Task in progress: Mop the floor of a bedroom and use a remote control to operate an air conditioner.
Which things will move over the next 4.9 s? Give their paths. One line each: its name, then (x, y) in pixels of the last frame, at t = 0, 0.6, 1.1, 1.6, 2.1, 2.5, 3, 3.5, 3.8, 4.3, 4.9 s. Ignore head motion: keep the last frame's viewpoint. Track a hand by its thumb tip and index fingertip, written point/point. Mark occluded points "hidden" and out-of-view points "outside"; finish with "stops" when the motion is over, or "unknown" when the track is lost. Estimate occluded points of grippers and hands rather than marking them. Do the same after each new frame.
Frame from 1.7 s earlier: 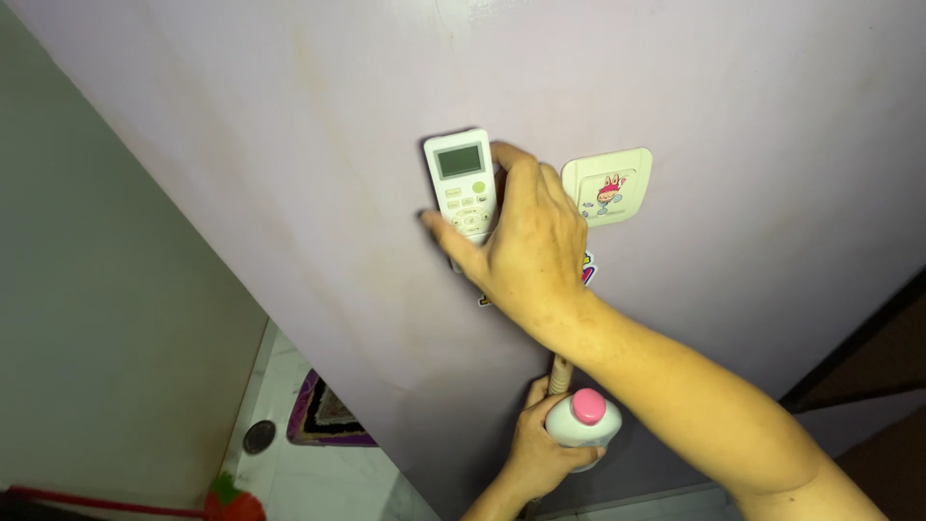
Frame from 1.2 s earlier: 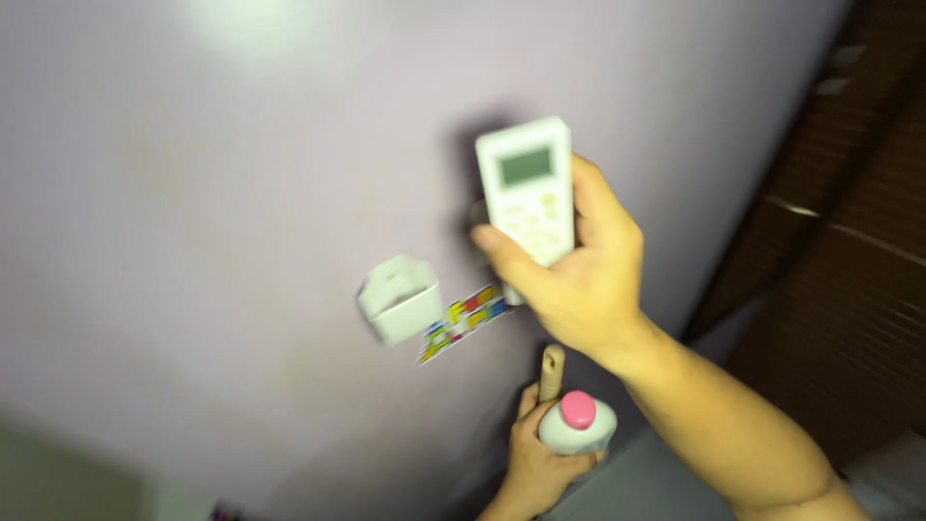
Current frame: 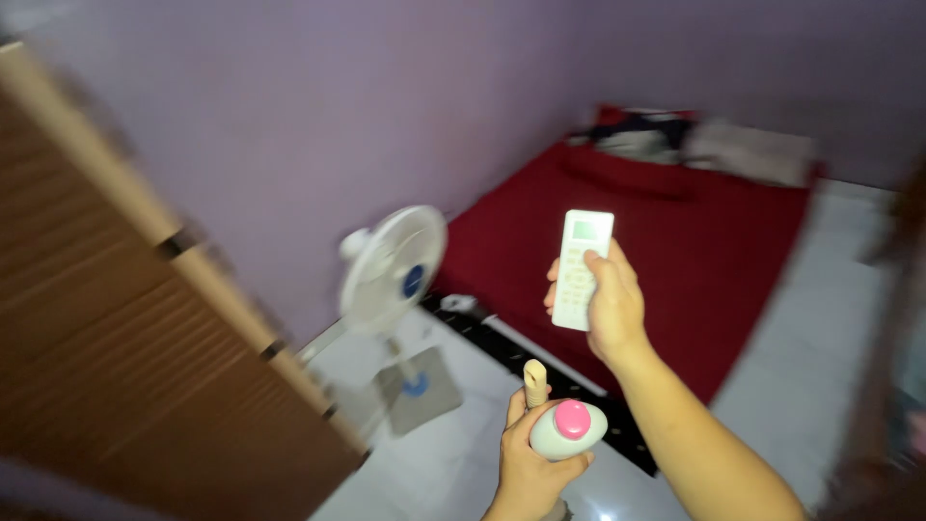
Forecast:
white air conditioner remote: (580, 271) (690, 264) (693, 277) (691, 286) (698, 288) (702, 290) (702, 283) (704, 282) (704, 281) (708, 276) (698, 273)
white bottle with pink cap: (569, 430) (649, 420) (644, 440) (646, 443) (647, 442) (645, 437) (645, 434) (642, 432) (644, 428) stops
round-head mop with beige handle: (535, 386) (623, 362) (626, 377) (629, 383) (626, 381) (624, 379) (626, 376) (624, 375) (624, 371) stops
left hand: (588, 455)/(574, 410) (667, 459)/(663, 405) (661, 475)/(660, 417) (661, 479)/(659, 426) (663, 479)/(661, 422) (660, 478)/(656, 419) (658, 472)/(658, 419) (656, 468)/(654, 416) (658, 464)/(657, 413) (662, 462)/(659, 410) (658, 456)/(656, 406)
right hand: (594, 252)/(573, 239) (712, 245)/(683, 231) (713, 257)/(686, 243) (753, 254)/(677, 265) (716, 281)/(693, 258) (695, 307)/(695, 257) (691, 295)/(698, 250) (690, 298)/(699, 251) (692, 298)/(701, 250) (701, 296)/(712, 235) (693, 292)/(703, 232)

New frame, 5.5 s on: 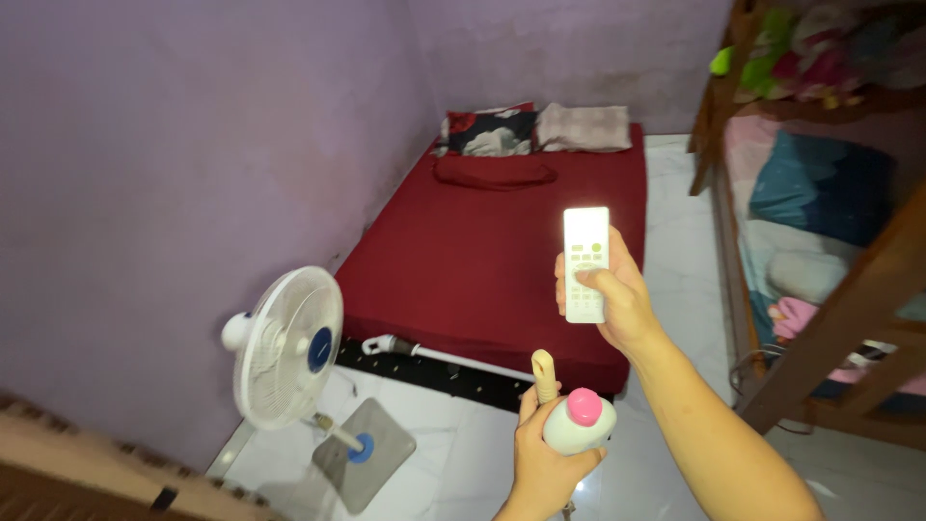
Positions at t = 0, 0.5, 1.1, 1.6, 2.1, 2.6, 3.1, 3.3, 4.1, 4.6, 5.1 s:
white air conditioner remote: (586, 265) (458, 291) (279, 450) outside hidden hidden hidden hidden hidden hidden hidden
white bottle with pink cap: (579, 423) (507, 437) outside outside outside outside outside outside outside outside outside
round-head mop with beige handle: (544, 378) (467, 410) outside outside outside outside outside outside hidden outside outside
left hand: (602, 452)/(584, 404) (530, 455)/(504, 421) outside/(406, 519) outside outside outside outside outside outside outside outside
right hand: (582, 276)/(576, 229) (455, 305)/(440, 269) (266, 486)/(253, 453) outside unknown

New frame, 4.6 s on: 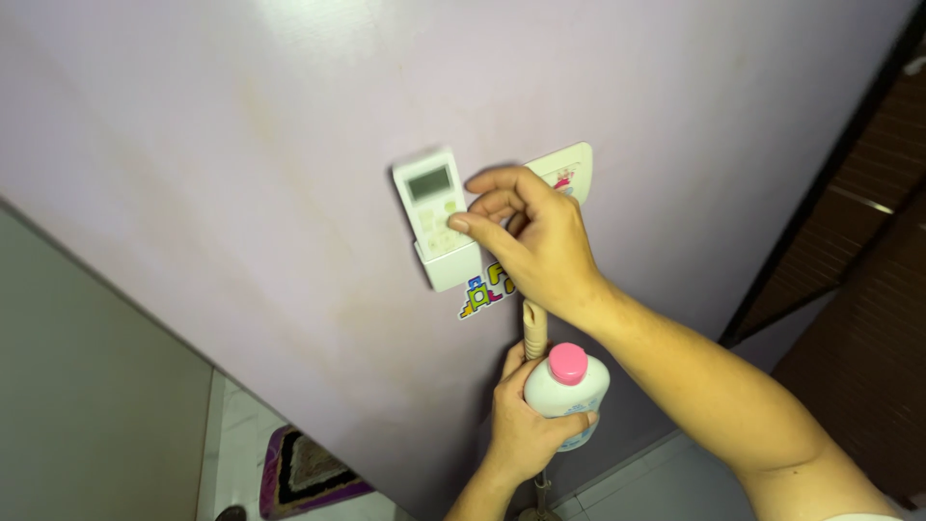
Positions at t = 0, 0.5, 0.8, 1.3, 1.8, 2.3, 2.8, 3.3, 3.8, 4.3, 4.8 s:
white bottle with pink cap: (566, 388) (678, 448) (844, 510) outside outside outside outside outside outside outside outside
round-head mop with beige handle: (535, 333) (656, 386) (836, 441) outside outside outside outside outside outside outside outside
left hand: (592, 415)/(570, 360) (701, 488)/(687, 425) outside/(860, 496) outside outside outside outside outside outside outside outside
right hand: (459, 223)/(473, 192) (700, 298)/(703, 284) outside outside outside outside outside outside outside outside outside

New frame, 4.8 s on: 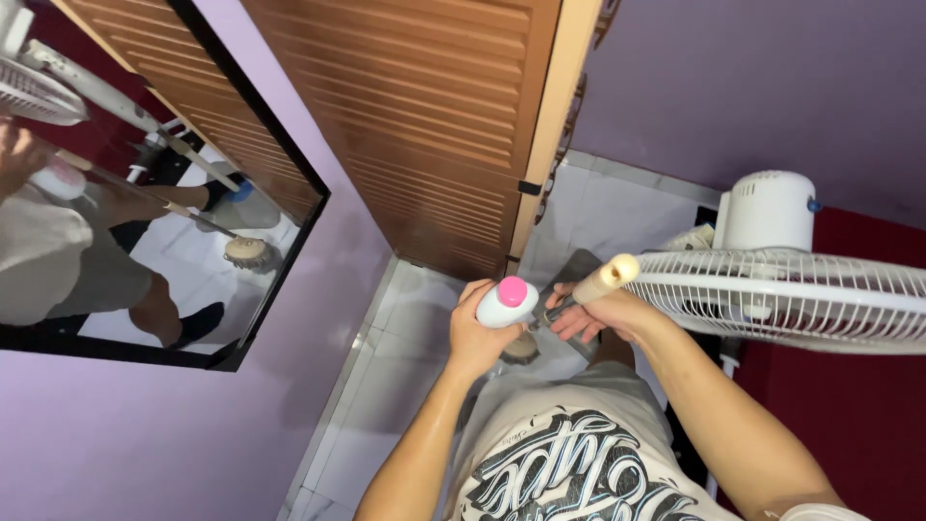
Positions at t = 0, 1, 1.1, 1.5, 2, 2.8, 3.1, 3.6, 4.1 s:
white bottle with pink cap: (506, 301) (511, 374) (515, 376) (501, 370) (474, 382) (422, 421) (410, 441) (397, 472) (370, 516)
round-head mop with beige handle: (576, 295) (522, 327) (526, 328) (497, 320) (442, 349) (376, 407) (361, 429) (346, 468) (315, 519)
white pedestal fan: (767, 289) (767, 289) (767, 289) (767, 289) (637, 362) (607, 361) (598, 372) (593, 389) (574, 422)
left hand: (524, 325)/(503, 287) (514, 404)/(518, 354) (520, 405)/(523, 356) (517, 395)/(507, 351) (492, 398)/(476, 362) (444, 429)/(418, 403) (432, 448)/(405, 420) (420, 480)/(390, 454) outside/(362, 498)
right hand: (558, 284)/(552, 308) (502, 332)/(495, 331) (501, 338)/(495, 337) (679, 258)/(673, 238) (655, 261)/(635, 272) (583, 273)/(565, 292) (564, 278)/(548, 297) (533, 297)/(520, 314) (519, 333)/(508, 349)

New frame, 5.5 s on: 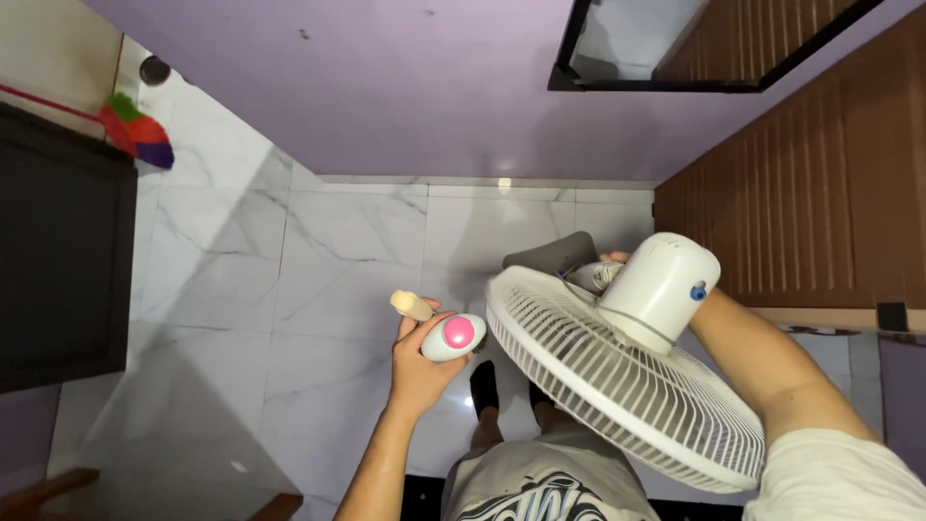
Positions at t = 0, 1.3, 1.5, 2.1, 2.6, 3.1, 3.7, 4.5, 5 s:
white bottle with pink cap: (453, 337) (546, 293) (552, 294) (627, 293) (691, 273) (757, 298) (917, 387) outside outside
round-head mop with beige handle: (417, 307) (512, 251) (519, 250) (600, 248) (669, 227) (741, 253) outside outside outside
white pedestal fan: (629, 362) (692, 291) (736, 270) (848, 225) (905, 168) (879, 162) stops
left hand: (468, 353)/(457, 317) (562, 316)/(549, 277) (569, 317)/(555, 278) (640, 318)/(631, 278) (700, 300)/(692, 257) (760, 314)/(762, 274) (887, 401)/outside (925, 448)/outside outside
right hand: (630, 258)/(612, 256) (738, 368)/(774, 272) (788, 343)/(836, 249) outside outside outside outside outside (892, 520)/(895, 513)

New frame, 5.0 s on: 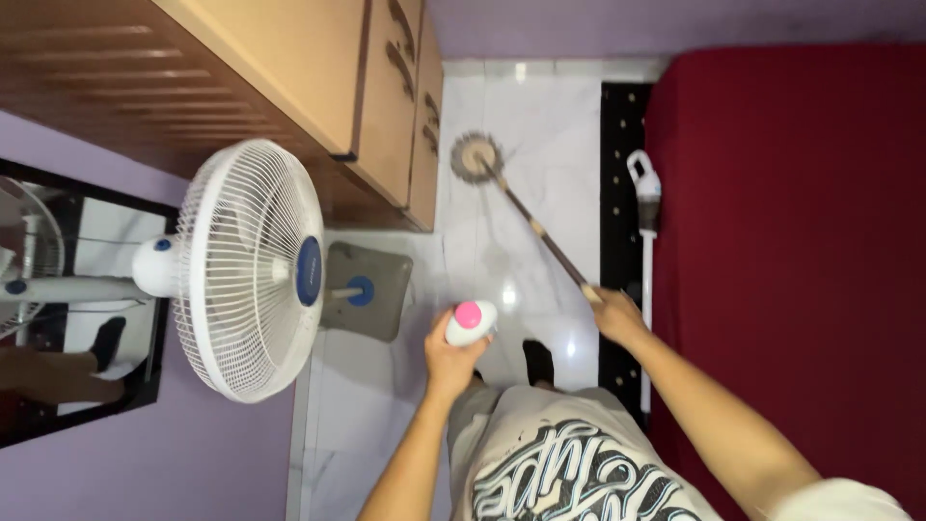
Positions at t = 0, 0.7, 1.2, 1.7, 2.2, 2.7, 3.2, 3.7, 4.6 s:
white bottle with pink cap: (469, 323) (462, 314) (463, 301) (481, 230) (539, 177) (563, 185) (556, 185) (557, 194) (565, 219)
round-head mop with beige handle: (535, 227) (483, 213) (480, 227) (490, 125) (540, 95) (634, 111) (574, 110) (637, 137) (638, 147)
left hand: (489, 337)/(467, 311) (476, 328)/(461, 299) (475, 316)/(462, 286) (497, 242)/(480, 217) (551, 194)/(539, 167) (574, 201)/(565, 172) (566, 203)/(558, 173) (564, 214)/(560, 182) (576, 239)/(569, 209)
right hand: (594, 303)/(592, 288) (516, 282)/(518, 267) (522, 306)/(527, 292) (523, 189)/(525, 180) (583, 172)/(588, 164) (661, 187)/(670, 185) (596, 191)/(603, 181) (649, 223)/(658, 214) (652, 237)/(656, 221)

